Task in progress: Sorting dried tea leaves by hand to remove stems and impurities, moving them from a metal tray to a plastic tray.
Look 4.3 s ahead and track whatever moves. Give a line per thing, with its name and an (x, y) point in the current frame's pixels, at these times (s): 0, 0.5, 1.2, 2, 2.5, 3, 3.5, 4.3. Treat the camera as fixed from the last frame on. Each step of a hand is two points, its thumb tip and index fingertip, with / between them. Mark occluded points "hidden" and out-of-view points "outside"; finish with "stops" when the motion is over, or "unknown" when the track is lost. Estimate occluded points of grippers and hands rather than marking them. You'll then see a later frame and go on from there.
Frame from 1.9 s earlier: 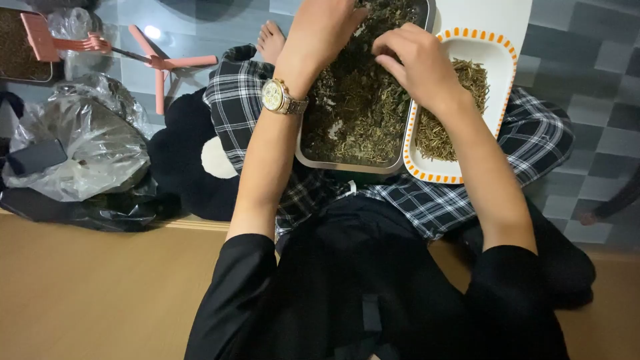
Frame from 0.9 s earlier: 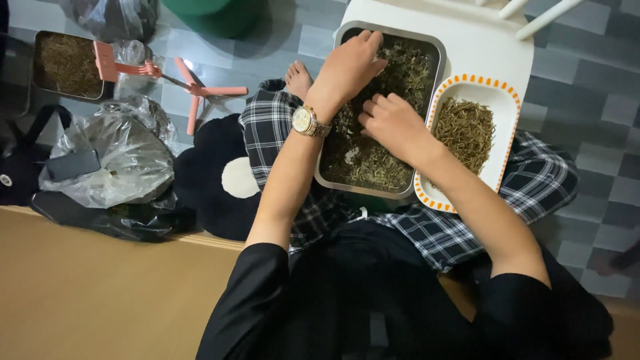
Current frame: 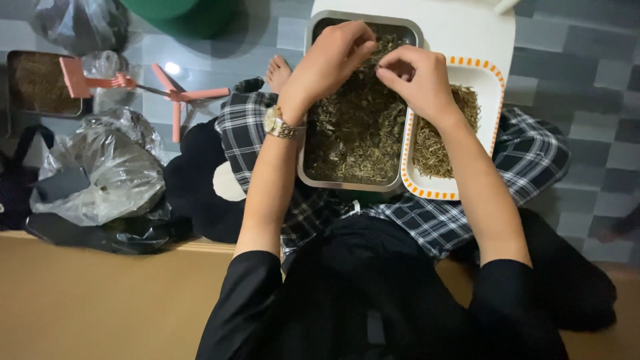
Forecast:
left hand: (372, 48)/(368, 45) (383, 64)/(381, 49) (368, 40)/(361, 46) unknown
right hand: (381, 74)/(380, 67) (383, 63)/(379, 62) (361, 89)/(371, 86) (346, 108)/(354, 100) (351, 104)/(353, 102) (356, 105)/(355, 101) (354, 112)/(351, 108) (346, 123)/(347, 117)

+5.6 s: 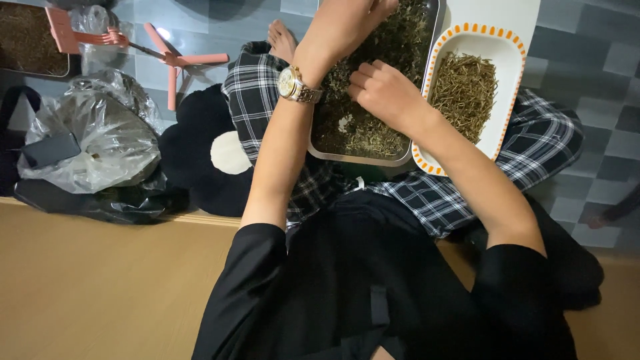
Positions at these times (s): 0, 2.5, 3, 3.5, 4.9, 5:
left hand: (391, 2)/(377, 8) (353, 62)/(346, 60) unknown

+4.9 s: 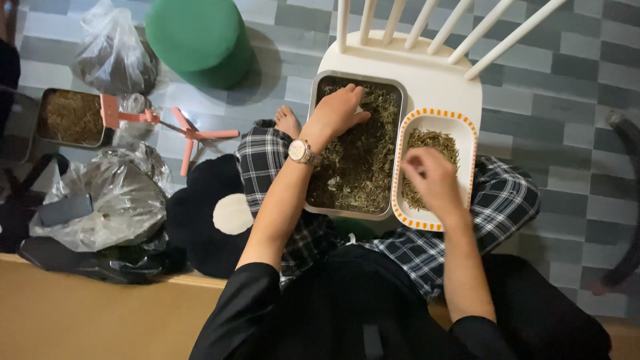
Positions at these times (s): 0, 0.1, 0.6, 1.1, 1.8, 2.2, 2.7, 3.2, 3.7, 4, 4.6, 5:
dried tea sprig: hidden hidden hidden hidden hidden hidden hidden hidden (379, 123) (387, 130) (406, 124) (419, 125)
left hand: (363, 117)/(355, 101) (364, 115)/(356, 99) (368, 113)/(359, 98) (365, 110)/(356, 94) (353, 99)/(353, 86) (355, 111)/(356, 104) (360, 109)/(359, 109) (363, 109)/(362, 107) (370, 124)/(367, 117) (385, 134)/(382, 127) (405, 131)/(399, 126) (416, 133)/(413, 127)
right hand: (404, 165)/(405, 160) (425, 170)/(428, 161) (348, 175)/(350, 143) (362, 151)/(366, 147) (375, 122)/(372, 110) (374, 118)/(374, 115) (374, 120)/(373, 114) (380, 116)/(381, 118) (386, 125)/(390, 123) (390, 128)/(391, 127) (407, 128)/(409, 121) (421, 125)/(423, 118)

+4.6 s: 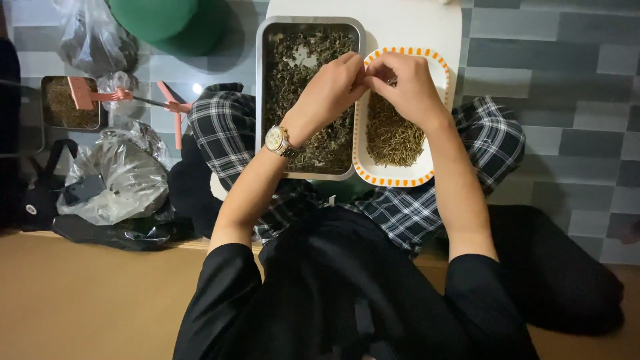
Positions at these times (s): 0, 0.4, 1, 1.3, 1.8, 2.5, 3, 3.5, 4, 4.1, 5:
dried tea sprig: (365, 79) (380, 78) (390, 80) (396, 83) hidden hidden hidden hidden hidden hidden hidden
left hand: (366, 86)/(357, 82) (377, 88)/(372, 82) (384, 90)/(378, 87) (385, 94)/(380, 91) (340, 77)/(334, 79) (308, 62)/(301, 60) (305, 55)/(299, 57) (301, 54)/(298, 56) (314, 60)/(307, 59) (313, 61)/(308, 61) (346, 79)/(340, 70)
right hand: (368, 83)/(368, 74) (383, 78)/(383, 69) (396, 84)/(390, 75) (403, 84)/(398, 76) (406, 85)/(413, 78) (407, 79)/(411, 74) (406, 77)/(409, 71) (405, 78)/(408, 72) (402, 81)/(404, 77) (398, 84)/(400, 82) (352, 85)/(354, 77)

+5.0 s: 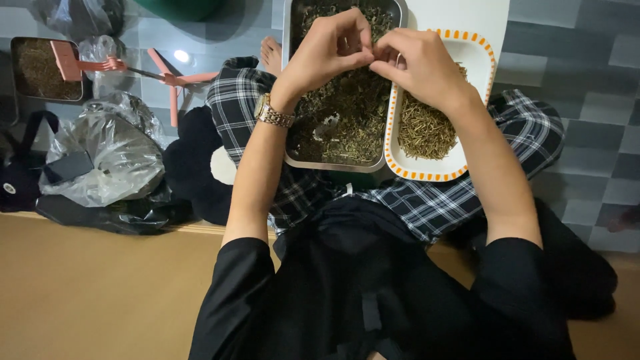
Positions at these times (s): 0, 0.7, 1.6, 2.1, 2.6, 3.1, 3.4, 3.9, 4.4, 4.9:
left hand: (372, 59)/(368, 47) (349, 61)/(349, 50) (374, 76)/(371, 71) (354, 67)/(352, 43) (348, 59)/(345, 48) (347, 43)/(347, 39) (352, 39)/(361, 14) (361, 39)/(360, 28) (362, 41)/(364, 32) (365, 30)/(364, 27)
right hand: (376, 66)/(380, 57) (439, 80)/(437, 72) (391, 83)/(389, 75) (416, 76)/(411, 75) (419, 81)/(422, 80) (419, 81)/(419, 76) (418, 81)/(416, 72) (423, 78)/(419, 68) stops

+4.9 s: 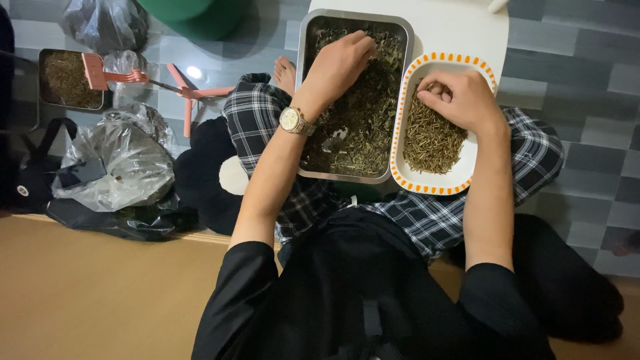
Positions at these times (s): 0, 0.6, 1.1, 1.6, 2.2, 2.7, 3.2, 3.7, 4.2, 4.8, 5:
small clear plastic snack bag: hidden hidden hidden hidden hidden hidden hidden (397, 310) (379, 332) (391, 334) (391, 334)
left hand: (369, 54)/(368, 51) (343, 21)/(345, 15) (306, 28)/(307, 22) (255, 69)/(253, 63) (239, 74)/(235, 70) (275, 16)/(269, 7) (298, 3)/outside (390, 261)/(377, 266) (378, 318)/(371, 316) (375, 77)/(375, 67) (384, 73)/(381, 56)

